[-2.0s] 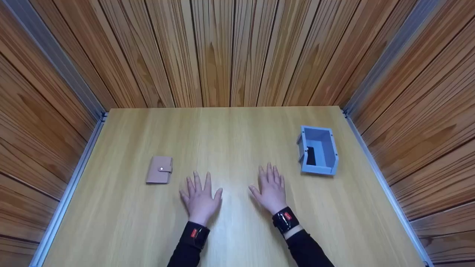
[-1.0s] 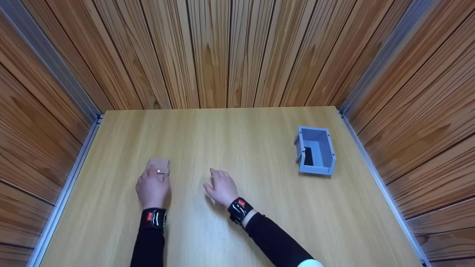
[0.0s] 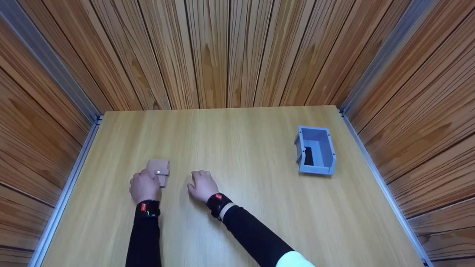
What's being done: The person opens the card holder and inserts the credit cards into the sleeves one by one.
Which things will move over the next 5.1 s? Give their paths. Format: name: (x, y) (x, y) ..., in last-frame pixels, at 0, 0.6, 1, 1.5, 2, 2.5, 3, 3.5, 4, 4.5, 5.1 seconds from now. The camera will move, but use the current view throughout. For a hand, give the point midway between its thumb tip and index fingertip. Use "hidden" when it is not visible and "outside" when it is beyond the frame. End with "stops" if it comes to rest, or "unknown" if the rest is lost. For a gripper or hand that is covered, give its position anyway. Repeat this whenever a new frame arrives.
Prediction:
pink card holder: (158, 172) (158, 173) (157, 173) (157, 172) (171, 174) (191, 173) (206, 170) (221, 168) (232, 169) (236, 172) (236, 172)
left hand: (155, 176) (152, 176) (151, 179) (152, 178) (166, 178) (186, 177) (204, 175) (219, 173) (229, 174) stops
right hand: (194, 180) (189, 181) (188, 181) (188, 181) (194, 177) (204, 172) (218, 168) (233, 167) (244, 168) (249, 170) (248, 171)

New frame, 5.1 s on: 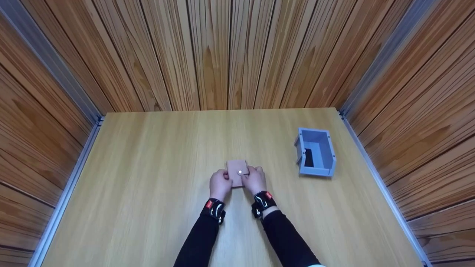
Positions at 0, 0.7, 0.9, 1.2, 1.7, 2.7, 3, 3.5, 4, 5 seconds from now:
right hand: (248, 172) (247, 173) (245, 173) (245, 173) (246, 172) (248, 170) (249, 170) (252, 169) (254, 166) (263, 168)

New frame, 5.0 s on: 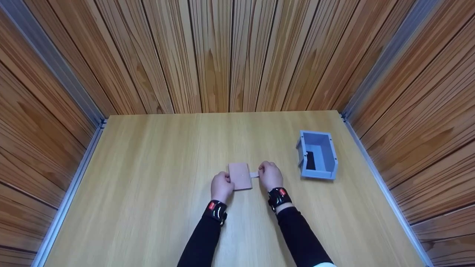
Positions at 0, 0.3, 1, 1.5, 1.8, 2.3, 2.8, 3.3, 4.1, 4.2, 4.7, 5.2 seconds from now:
left hand: (234, 181) (233, 182) (234, 181) (234, 181) (236, 177) (247, 179) (252, 182) (253, 182) (253, 182) (252, 182) (251, 181) (248, 181)

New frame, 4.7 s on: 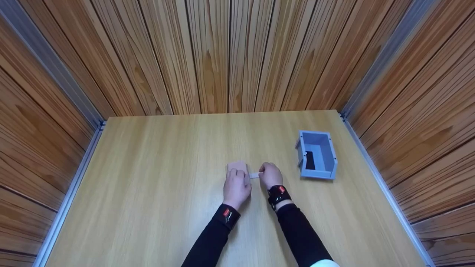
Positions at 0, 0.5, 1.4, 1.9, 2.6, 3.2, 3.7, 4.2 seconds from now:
pink card holder: (238, 174) (238, 174) (238, 176) (236, 176) (232, 176) stops
left hand: (250, 182) (247, 181) (235, 182) (227, 184) (217, 187) (213, 189) stops

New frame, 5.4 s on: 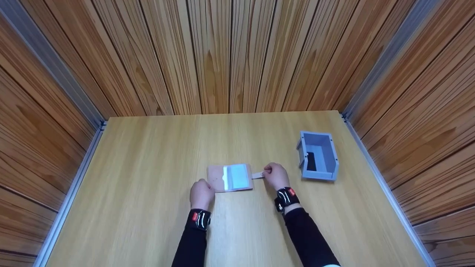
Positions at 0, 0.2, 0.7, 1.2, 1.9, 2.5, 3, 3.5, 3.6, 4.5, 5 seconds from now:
right hand: (269, 172) (273, 169) (286, 162) (305, 155) (316, 156) (317, 157) (318, 160) stops

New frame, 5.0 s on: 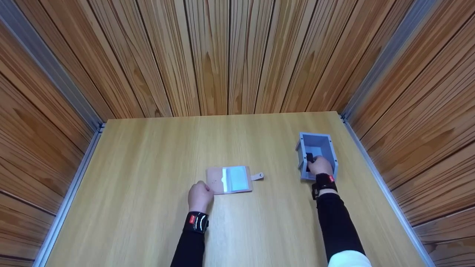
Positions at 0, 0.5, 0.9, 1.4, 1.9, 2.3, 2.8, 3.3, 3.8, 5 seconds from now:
black credit card: (310, 161) (310, 159) (308, 159) (309, 159) (312, 157) (318, 149) (314, 144) (303, 146) (286, 150) (256, 165)
right hand: (314, 163) (316, 158) (315, 158) (317, 158) (324, 155) (329, 149) (325, 144) (313, 146) (296, 151) (267, 166)

